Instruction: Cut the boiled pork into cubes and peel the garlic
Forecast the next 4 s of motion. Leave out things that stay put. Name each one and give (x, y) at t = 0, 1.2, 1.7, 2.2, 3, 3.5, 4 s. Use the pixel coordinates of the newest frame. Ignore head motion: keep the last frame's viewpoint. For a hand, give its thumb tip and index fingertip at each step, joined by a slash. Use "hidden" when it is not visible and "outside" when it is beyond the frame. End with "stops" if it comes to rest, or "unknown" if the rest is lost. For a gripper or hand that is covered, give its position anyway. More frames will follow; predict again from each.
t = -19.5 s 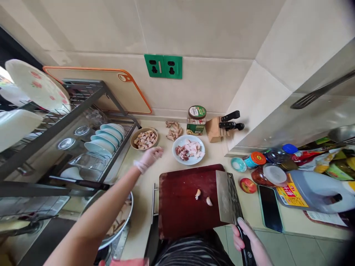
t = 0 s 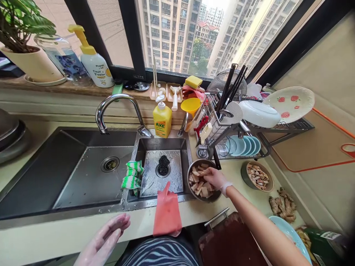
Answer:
left hand: (119, 226)/(126, 216) (133, 219)/(137, 211) (132, 222)/(136, 214) (129, 229)/(134, 220) (130, 230)/(135, 221) (133, 229)/(137, 219) (135, 229)/(138, 218)

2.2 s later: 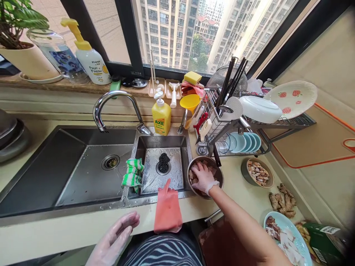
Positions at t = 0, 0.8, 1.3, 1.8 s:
right hand: (195, 184)/(193, 170) (200, 173)/(200, 171) (200, 174)/(199, 172) (208, 180)/(206, 179)

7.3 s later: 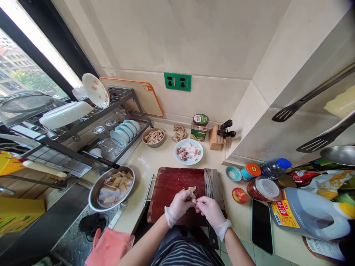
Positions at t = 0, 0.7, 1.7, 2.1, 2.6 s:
garlic clove: (194, 200) (196, 196) (198, 199) (199, 193) (195, 185)
left hand: (197, 204)/(195, 202) (200, 202)/(197, 195) (201, 199)/(198, 201) (200, 193)/(199, 194) (190, 191)/(191, 188)
right hand: (197, 202)/(195, 205) (199, 197)/(198, 203) (199, 198)/(200, 204) (202, 193)/(203, 198) (206, 194)/(209, 200)

